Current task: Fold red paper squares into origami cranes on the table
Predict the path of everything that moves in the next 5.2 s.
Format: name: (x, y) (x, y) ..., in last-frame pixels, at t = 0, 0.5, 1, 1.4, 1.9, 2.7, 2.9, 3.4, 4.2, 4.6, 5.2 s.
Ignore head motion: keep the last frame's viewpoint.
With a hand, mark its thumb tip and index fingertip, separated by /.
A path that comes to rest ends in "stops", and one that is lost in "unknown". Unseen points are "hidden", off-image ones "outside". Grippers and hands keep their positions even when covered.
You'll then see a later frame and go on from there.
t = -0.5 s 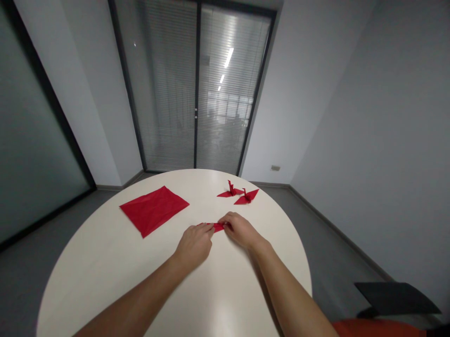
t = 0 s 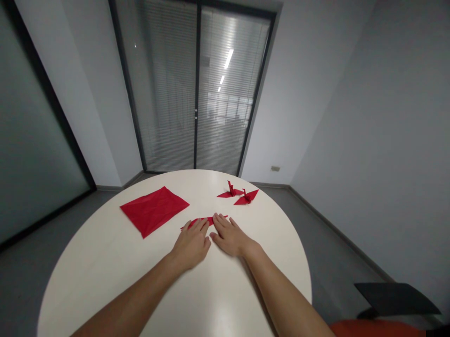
partly folded red origami paper: (210, 221) (209, 222) (210, 225) (210, 227) (210, 228) (209, 230) (210, 232) (209, 233) (209, 232) (209, 229) (207, 217)
left hand: (207, 237)/(212, 223) (206, 237)/(212, 224) (205, 231)/(210, 230) (207, 231)/(209, 232) (206, 230)/(208, 231) (205, 230)/(209, 230) (206, 230)/(209, 232) (204, 232)/(207, 232) (207, 229)/(209, 230) (205, 225)/(208, 228) (202, 216)/(202, 215)
right hand: (212, 234)/(213, 217) (214, 232)/(212, 215) (216, 231)/(211, 217) (213, 231)/(211, 231) (216, 230)/(213, 232) (215, 230)/(211, 230) (216, 232)/(211, 233) (213, 235)/(210, 234) (214, 232)/(212, 231) (214, 229)/(211, 228) (219, 215)/(225, 198)

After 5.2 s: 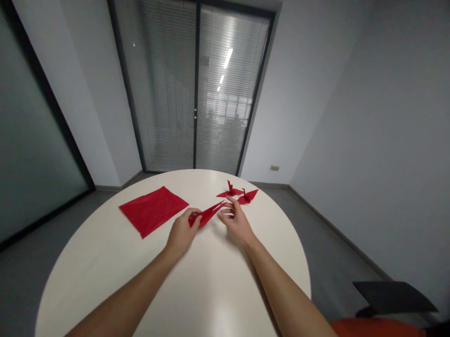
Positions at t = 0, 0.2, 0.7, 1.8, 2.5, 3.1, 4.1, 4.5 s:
partly folded red origami paper: (206, 216) (206, 215) (210, 222) (208, 216) (208, 228) (215, 237) (211, 238) (215, 235)
left hand: (201, 216)/(202, 214) (204, 213)/(202, 211) (210, 218)/(210, 219) (205, 223)/(208, 219) (208, 216)/(204, 213) (217, 221)/(214, 222) (215, 223)/(212, 222) (218, 224)/(214, 223)
right hand: (218, 215)/(224, 198) (212, 222)/(212, 208) (212, 222)/(214, 217) (209, 218)/(209, 218) (211, 218)/(210, 221) (214, 217)/(216, 225) (212, 223)/(213, 220) (216, 227)/(216, 221)

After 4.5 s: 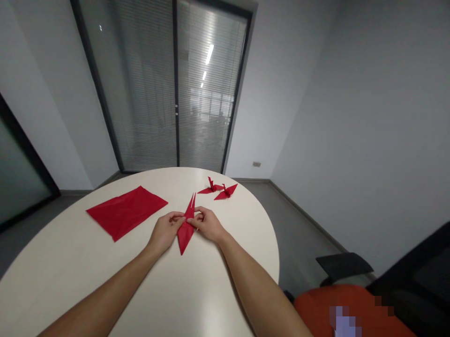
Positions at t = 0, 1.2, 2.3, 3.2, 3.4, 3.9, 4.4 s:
partly folded red origami paper: (186, 227) (188, 232) (186, 227) (183, 226) (184, 225) (184, 221) (178, 215)
left hand: (189, 217)/(186, 217) (183, 225)/(187, 218) (178, 229)/(189, 219) (175, 232)/(185, 224) (177, 230)/(184, 227) (176, 221)/(173, 210) (176, 212)/(173, 206)
right hand: (187, 220)/(189, 214) (189, 224)/(184, 212) (191, 226)/(185, 225) (189, 227)/(183, 223) (193, 225)/(183, 222) (185, 218)/(184, 215) (183, 215)/(185, 209)

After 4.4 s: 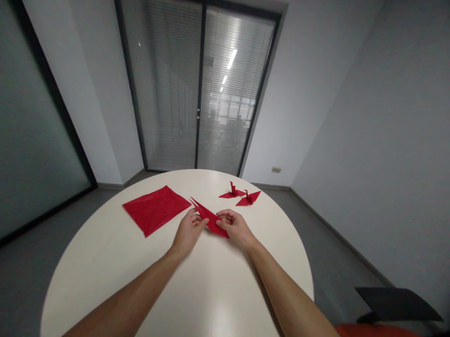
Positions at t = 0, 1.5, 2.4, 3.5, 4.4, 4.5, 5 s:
left hand: (210, 218)/(205, 211) (211, 229)/(213, 217) (212, 223)/(209, 212) (211, 220)/(214, 219) (212, 221)/(213, 221) (211, 221)/(213, 221) (210, 224)/(213, 227)

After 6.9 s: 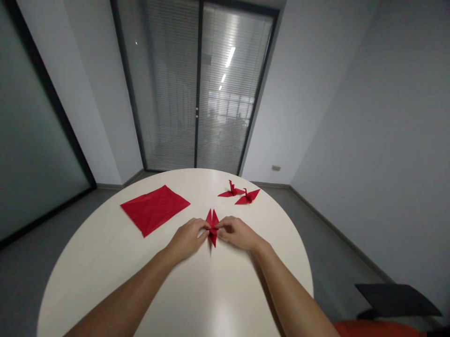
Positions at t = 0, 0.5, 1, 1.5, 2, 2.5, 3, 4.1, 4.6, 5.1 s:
partly folded red origami paper: (212, 229) (213, 230) (213, 234) (214, 234) (214, 227) (214, 225) (212, 221) (210, 215) (211, 217) (211, 221)
left hand: (207, 231)/(211, 231) (207, 232)/(211, 232) (207, 231)/(208, 229) (208, 228)/(205, 213) (210, 221)/(200, 208) (213, 220)/(210, 217) (212, 220)/(202, 219) (209, 216)/(210, 217) (211, 218)/(205, 212) (212, 217)/(207, 217)
right hand: (219, 232)/(213, 230) (220, 227)/(216, 222) (217, 229)/(214, 216) (216, 227)/(217, 225) (217, 220)/(220, 217) (216, 221)/(215, 210) (213, 217)/(217, 210) (213, 218)/(212, 220) (214, 217)/(218, 211) (215, 218)/(218, 211)

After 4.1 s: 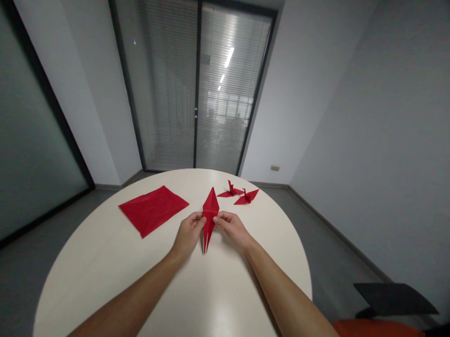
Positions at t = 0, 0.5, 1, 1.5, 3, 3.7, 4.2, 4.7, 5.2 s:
partly folded red origami paper: (210, 216) (210, 218) (210, 222) (211, 222) (215, 228) (211, 235) stops
left hand: (209, 217)/(210, 217) (210, 219)/(204, 213) (212, 218)/(207, 218) (209, 220)/(205, 218) (206, 222)/(198, 206) (207, 238)/(208, 240) (207, 242)/(213, 235) (206, 232)/(211, 231) (205, 232)/(207, 233)
right hand: (213, 219)/(212, 221) (214, 218)/(217, 211) (215, 219)/(217, 212) (213, 223)/(213, 219) (217, 223)/(215, 219) (214, 240)/(212, 239) (220, 233)/(209, 230) (216, 231)/(210, 231) (219, 232)/(214, 231)

